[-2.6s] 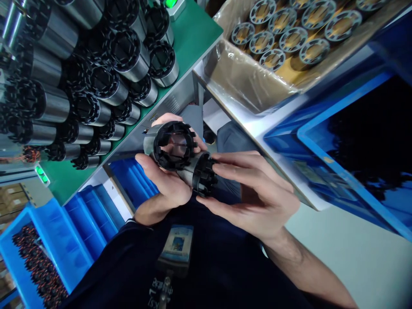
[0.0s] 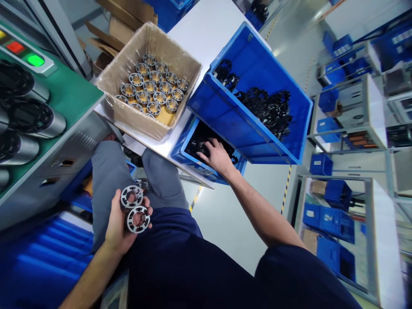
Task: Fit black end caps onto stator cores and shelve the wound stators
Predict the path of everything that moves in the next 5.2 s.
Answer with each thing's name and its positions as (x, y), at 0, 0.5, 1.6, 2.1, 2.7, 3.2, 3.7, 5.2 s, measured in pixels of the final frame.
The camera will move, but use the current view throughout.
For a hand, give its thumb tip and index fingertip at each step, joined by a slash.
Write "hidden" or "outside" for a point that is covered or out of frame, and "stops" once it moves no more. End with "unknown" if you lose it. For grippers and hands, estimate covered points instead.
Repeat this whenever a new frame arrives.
steel stator core: (132, 198) (140, 196) (120, 189) (116, 195) (110, 206) (120, 212) (115, 185) (75, 209)
steel stator core: (138, 220) (143, 221) (129, 222) hidden hidden hidden (127, 214) (106, 224)
black plastic end cap: hidden (214, 152) (132, 192) (127, 194) (125, 203) (135, 208) (120, 181) (87, 204)
black plastic end cap: hidden hidden (169, 179) (159, 184) (163, 195) (167, 207) (160, 190) (121, 216)
left hand: (125, 191)/(144, 192) (131, 193)/(147, 197) (101, 201)/(125, 186) unknown
right hand: (198, 151)/(201, 144) (205, 154)/(214, 153) (125, 218)/(134, 188) (124, 217)/(124, 179) (127, 226)/(121, 201) (136, 221)/(124, 214) (157, 213)/(151, 202) (120, 241)/(114, 204)

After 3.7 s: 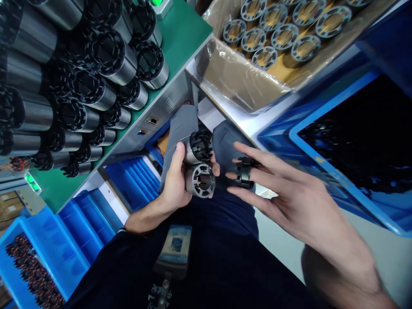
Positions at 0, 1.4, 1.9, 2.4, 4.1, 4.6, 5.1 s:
steel stator core: (197, 147) (165, 156) (178, 155) (55, 99) hidden hidden hidden
steel stator core: (202, 180) (186, 181) (188, 185) hidden hidden hidden hidden
black plastic end cap: (203, 145) (174, 155) (187, 152) (58, 93) hidden hidden hidden
black plastic end cap: (245, 173) (200, 180) (197, 185) hidden hidden hidden hidden
steel stator core: hidden hidden hidden hidden hidden outside (257, 83)
steel stator core: hidden hidden hidden hidden hidden (305, 23) (237, 124)
left hand: (184, 134)/(220, 156) (137, 159)/(163, 128) (158, 152)/(186, 140) (103, 128)/(54, 34) (247, 74)/(256, 66) outside (251, 64)/(256, 95)
right hand: (232, 195)/(229, 180) (191, 201)/(198, 166) unknown

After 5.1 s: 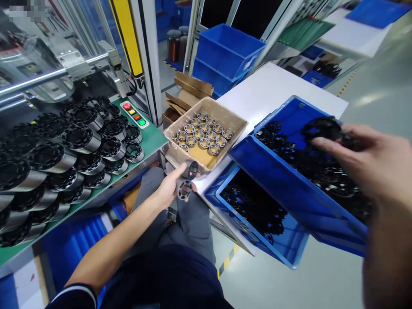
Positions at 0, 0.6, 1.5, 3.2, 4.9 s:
steel stator core: (191, 170) (157, 215) (156, 218) hidden (141, 210)
steel stator core: (184, 190) (176, 205) (156, 245) hidden (164, 227)
black plastic end cap: (321, 130) (181, 232) (173, 224) hidden (147, 206)
black plastic end cap: (348, 140) (199, 244) (194, 237) (166, 227) (168, 220)
left hand: (186, 163)/(193, 174) (171, 239)/(168, 197) (154, 227)/(164, 203) unknown
right hand: (314, 137)/(321, 136) (180, 252)/(176, 218) (168, 240)/(177, 210) (159, 256)/(166, 227) (160, 238)/(170, 220)

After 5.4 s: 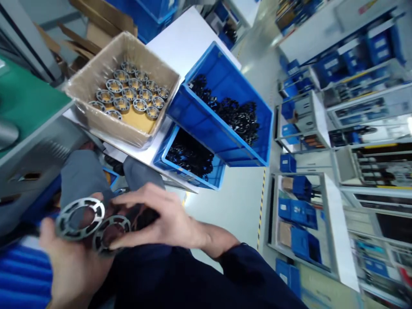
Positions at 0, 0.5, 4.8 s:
steel stator core: (89, 217) (117, 212) (69, 206)
steel stator core: (112, 235) (125, 235) (94, 233)
right hand: (109, 254)/(114, 203) (197, 154)/(191, 147) (124, 236)/(126, 219)

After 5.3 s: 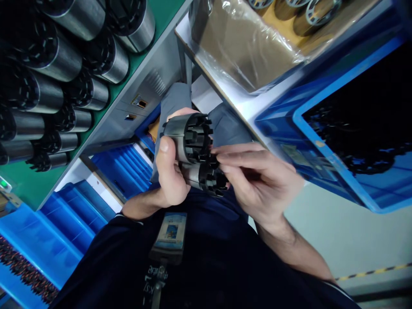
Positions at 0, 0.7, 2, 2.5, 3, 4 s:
steel stator core: (180, 138) (146, 152) (157, 163) (173, 150) hidden outside
steel stator core: (195, 174) (174, 175) (186, 187) (183, 185) hidden hidden
black plastic end cap: (198, 138) (155, 154) (169, 166) (184, 148) (97, 114) outside
black plastic end cap: (213, 177) (196, 176) (202, 187) (193, 183) hidden hidden
left hand: (158, 130)/(197, 121) (88, 193)/(166, 131) (123, 166)/(188, 128) (150, 146)/(184, 132) unknown
right hand: (215, 166)/(220, 157) (194, 192)/(196, 175) (198, 198)/(204, 184) unknown

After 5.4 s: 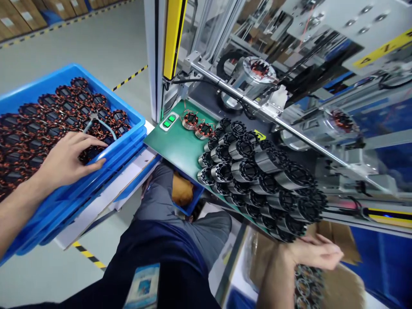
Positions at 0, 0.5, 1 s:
left hand: (105, 162)/(111, 148) (99, 150)/(100, 141) (84, 121)/(75, 123)

